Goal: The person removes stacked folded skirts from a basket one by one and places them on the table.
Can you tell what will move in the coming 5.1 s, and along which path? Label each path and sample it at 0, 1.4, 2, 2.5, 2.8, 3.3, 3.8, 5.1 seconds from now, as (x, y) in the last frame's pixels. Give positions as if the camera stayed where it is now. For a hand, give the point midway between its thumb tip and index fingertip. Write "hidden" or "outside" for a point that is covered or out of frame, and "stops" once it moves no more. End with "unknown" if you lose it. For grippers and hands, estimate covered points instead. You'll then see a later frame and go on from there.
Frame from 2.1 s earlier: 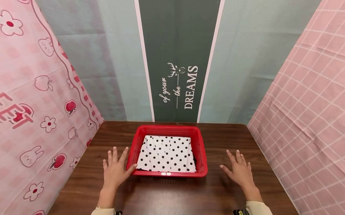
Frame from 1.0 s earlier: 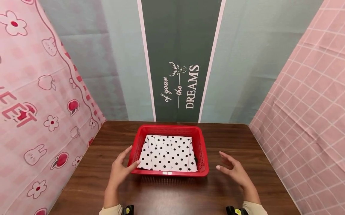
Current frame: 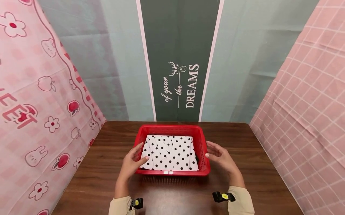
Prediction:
left hand: (148, 152) (155, 144) (157, 147) (158, 148) (158, 149) (158, 146) (158, 149) (160, 144)
right hand: (211, 150) (191, 144) (188, 148) (187, 149) (186, 148) (185, 148) (186, 148) (190, 147)

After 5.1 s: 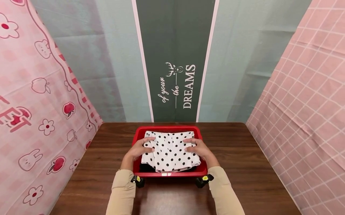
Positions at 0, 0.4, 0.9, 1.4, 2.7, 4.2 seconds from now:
white polka-dot skirt: (170, 151) (172, 150) (174, 150) (180, 152) (213, 149) (231, 144)
left hand: (157, 145) (159, 144) (159, 147) (167, 149) (199, 145) (224, 143)
right hand: (187, 147) (190, 144) (195, 142) (202, 145) (234, 141) (247, 135)

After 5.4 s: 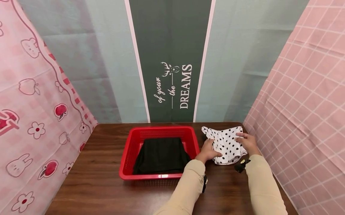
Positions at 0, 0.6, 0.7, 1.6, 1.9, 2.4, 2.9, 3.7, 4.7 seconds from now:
left hand: (222, 148) (220, 147) (220, 146) (223, 147) (222, 146) (214, 148) (203, 150) (183, 149) (160, 145)
right hand: (241, 137) (245, 140) (246, 139) (242, 141) (240, 142) (236, 146) (231, 148) (216, 151) (198, 144)

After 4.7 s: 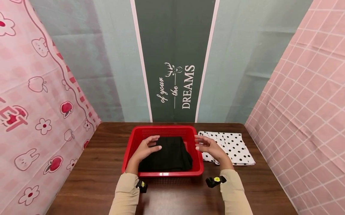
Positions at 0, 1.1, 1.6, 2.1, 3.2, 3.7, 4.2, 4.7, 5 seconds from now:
black folded skirt: (165, 155) (165, 155) (165, 155) (165, 155) (164, 154) (162, 153) (162, 151) (163, 148) (163, 147)
left hand: (163, 143) (155, 141) (152, 140) (154, 146) (156, 148) (155, 147) (154, 144) (151, 141) (150, 139)
right hand: (200, 143) (183, 141) (180, 147) (179, 149) (176, 148) (176, 144) (176, 141) (179, 138) (181, 137)

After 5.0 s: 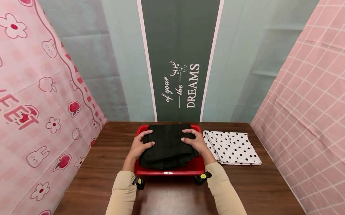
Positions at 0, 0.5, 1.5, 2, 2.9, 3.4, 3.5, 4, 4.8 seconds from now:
black folded skirt: (169, 146) (171, 148) (183, 151) (198, 153) (222, 156) (236, 164) (237, 166) (241, 172) (242, 181)
left hand: (156, 138) (158, 140) (170, 143) (185, 145) (209, 147) (224, 155) (227, 157) (233, 167) (235, 178)
right hand: (186, 136) (189, 140) (202, 144) (219, 146) (243, 148) (258, 155) (260, 157) (262, 165) (261, 172)

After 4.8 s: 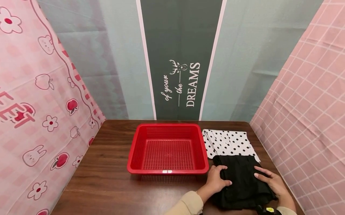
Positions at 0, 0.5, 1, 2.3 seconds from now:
left hand: (234, 178) (229, 181) stops
right hand: (260, 172) (258, 180) (257, 177) (262, 179)

